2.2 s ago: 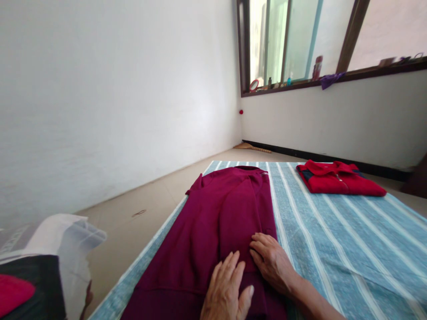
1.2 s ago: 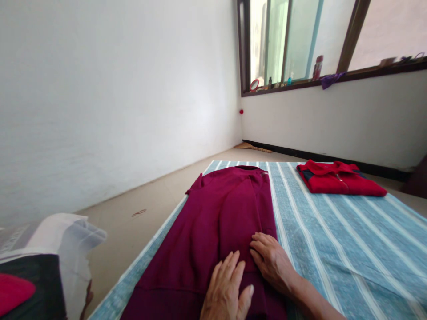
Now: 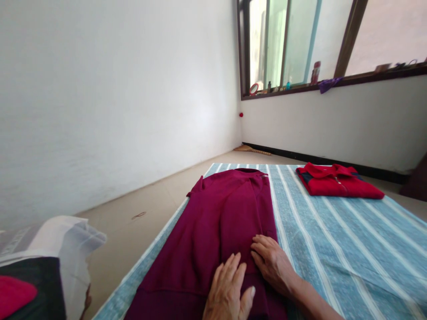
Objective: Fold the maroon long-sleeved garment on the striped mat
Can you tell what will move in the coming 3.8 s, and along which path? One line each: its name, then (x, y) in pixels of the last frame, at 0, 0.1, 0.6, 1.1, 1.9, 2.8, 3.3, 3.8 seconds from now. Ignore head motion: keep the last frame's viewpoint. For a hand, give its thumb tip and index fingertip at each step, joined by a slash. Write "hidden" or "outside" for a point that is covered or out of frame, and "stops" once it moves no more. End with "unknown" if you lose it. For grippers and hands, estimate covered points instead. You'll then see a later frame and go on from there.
left hand: (248, 289)/(246, 265) (248, 289)/(246, 265) (243, 291)/(239, 266) outside/(239, 281) (225, 309)/(220, 278) (158, 298)/(150, 281) (148, 298)/(148, 283) (142, 298)/(143, 283)

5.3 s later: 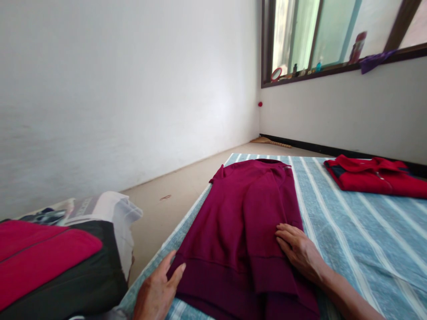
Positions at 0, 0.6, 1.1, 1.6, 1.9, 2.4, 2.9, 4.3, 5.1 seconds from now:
maroon long-sleeved sweatshirt: (245, 218) (246, 219) (245, 227) stops
left hand: (180, 262)/(175, 251) (177, 270)/(174, 253) (188, 295)/(199, 266) (197, 312)/(222, 286) (196, 318)/(222, 289) (199, 312)/(221, 292) (203, 309)/(218, 296) (209, 305)/(218, 297) (201, 314)/(215, 305)
right hand: (279, 239)/(273, 236) (279, 239)/(274, 237) (281, 242)/(275, 238) (281, 241)/(276, 238) (282, 242)/(276, 238) outside/(238, 313) outside/(235, 316) outside/(236, 313) outside/(236, 317)

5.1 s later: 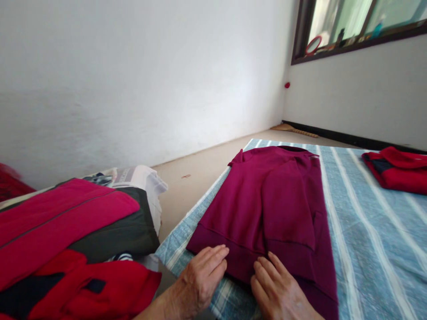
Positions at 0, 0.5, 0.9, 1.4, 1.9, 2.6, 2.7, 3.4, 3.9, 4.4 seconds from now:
left hand: (219, 271)/(231, 267) (218, 273)/(231, 265) (219, 271)/(229, 270) (217, 270)/(229, 268) (214, 273)/(229, 269) (231, 282)/(240, 275) (234, 279)/(243, 275) (233, 279)/(243, 271) (233, 280)/(241, 273) (231, 280)/(238, 277)
right hand: (255, 288)/(249, 280) (255, 290)/(249, 281) (253, 288)/(249, 282) (252, 287)/(249, 281) (256, 285)/(249, 282) (257, 285)/(249, 282) (257, 284)/(249, 282) (247, 283)/(249, 278) stops

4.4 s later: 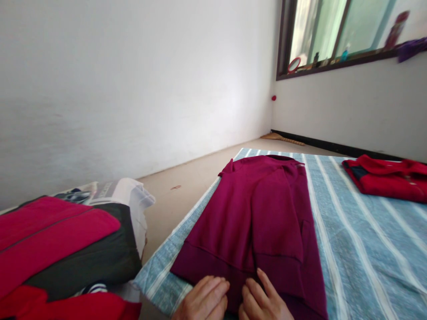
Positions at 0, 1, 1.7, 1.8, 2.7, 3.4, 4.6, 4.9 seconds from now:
left hand: (219, 307)/(228, 303) (226, 299)/(229, 305) (227, 282)/(235, 257) stops
right hand: (239, 307)/(238, 305) (233, 310)/(237, 306) stops

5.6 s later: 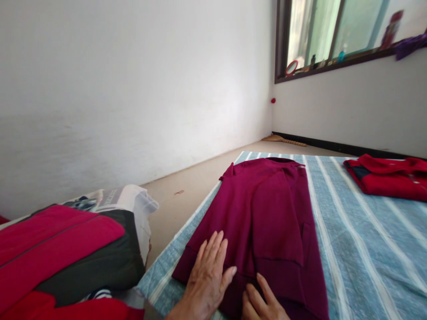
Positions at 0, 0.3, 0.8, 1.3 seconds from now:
left hand: (229, 267)/(229, 241) (230, 274)/(225, 243) (231, 275)/(226, 245) (244, 262)/(236, 236)

